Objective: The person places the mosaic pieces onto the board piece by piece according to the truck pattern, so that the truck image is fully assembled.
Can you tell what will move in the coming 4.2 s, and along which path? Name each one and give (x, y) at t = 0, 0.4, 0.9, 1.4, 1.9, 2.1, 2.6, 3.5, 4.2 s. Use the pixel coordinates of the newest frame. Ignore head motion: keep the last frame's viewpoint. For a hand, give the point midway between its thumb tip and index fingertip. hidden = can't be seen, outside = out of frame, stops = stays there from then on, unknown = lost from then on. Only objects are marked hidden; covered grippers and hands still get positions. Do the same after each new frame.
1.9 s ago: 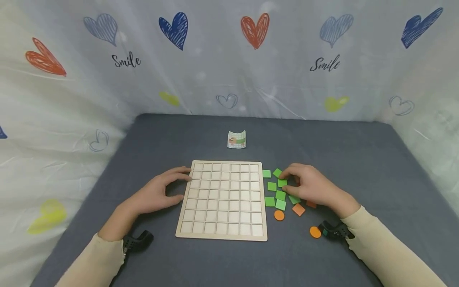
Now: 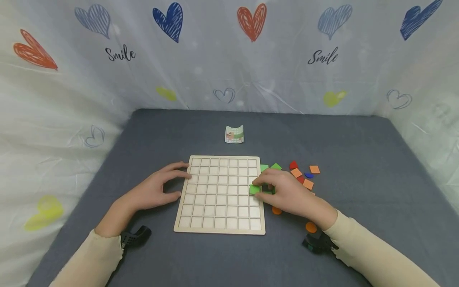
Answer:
right hand: (252, 192) (251, 191) (252, 191) (259, 181) (267, 177) (268, 177) (266, 182) (263, 181) (258, 184)

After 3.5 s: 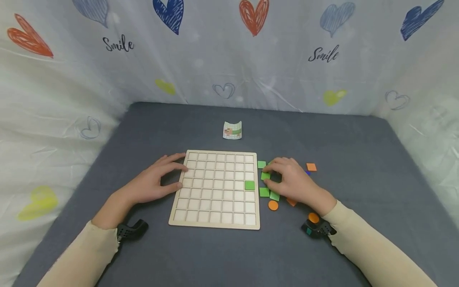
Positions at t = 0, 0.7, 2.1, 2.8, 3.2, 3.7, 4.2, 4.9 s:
green square tile: (265, 176) (260, 178) (249, 195) stops
right hand: (261, 178) (256, 180) (246, 199) (247, 198) (252, 191) (267, 172) (270, 167) (271, 171)

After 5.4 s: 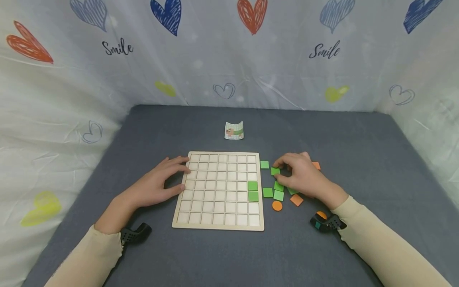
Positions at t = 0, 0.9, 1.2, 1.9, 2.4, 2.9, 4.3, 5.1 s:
green square tile: (275, 171) (263, 175) (254, 182) (242, 185) stops
right hand: (272, 173) (261, 178) (250, 184) (239, 188) (239, 188) (243, 185) (276, 186) (277, 185)

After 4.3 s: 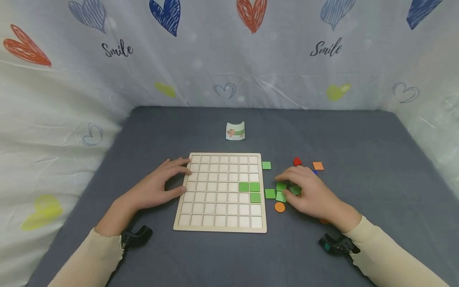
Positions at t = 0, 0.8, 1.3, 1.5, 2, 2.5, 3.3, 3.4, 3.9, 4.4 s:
green square tile: (281, 187) (280, 187) (279, 185) (279, 185) (279, 185) (279, 183) (257, 189) (255, 190) (243, 196) (244, 197)
right hand: (278, 186) (279, 186) (280, 187) (279, 187) (277, 187) (277, 186) (256, 190) (252, 192) (241, 198) (242, 199)

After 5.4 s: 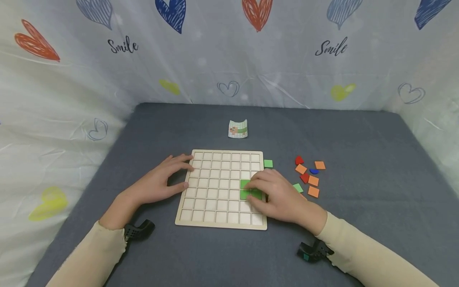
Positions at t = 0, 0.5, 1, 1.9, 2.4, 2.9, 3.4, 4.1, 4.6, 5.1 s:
light green square tile: (268, 163) (268, 163) (268, 163) (268, 166) (270, 164) (263, 168) (249, 175) (236, 184) stops
right hand: (244, 195) (259, 173) (266, 165) (265, 167) (267, 165) (260, 169) (246, 178) (233, 186) stops

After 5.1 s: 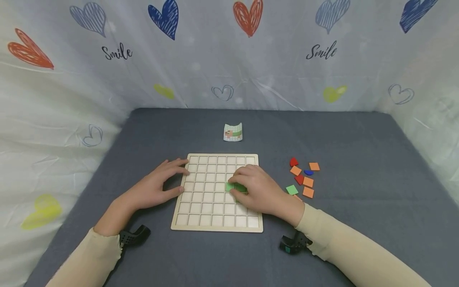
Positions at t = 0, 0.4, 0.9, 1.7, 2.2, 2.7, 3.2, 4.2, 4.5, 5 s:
right hand: (228, 189) (233, 186) (244, 181) (261, 183) (279, 188) (288, 189) stops

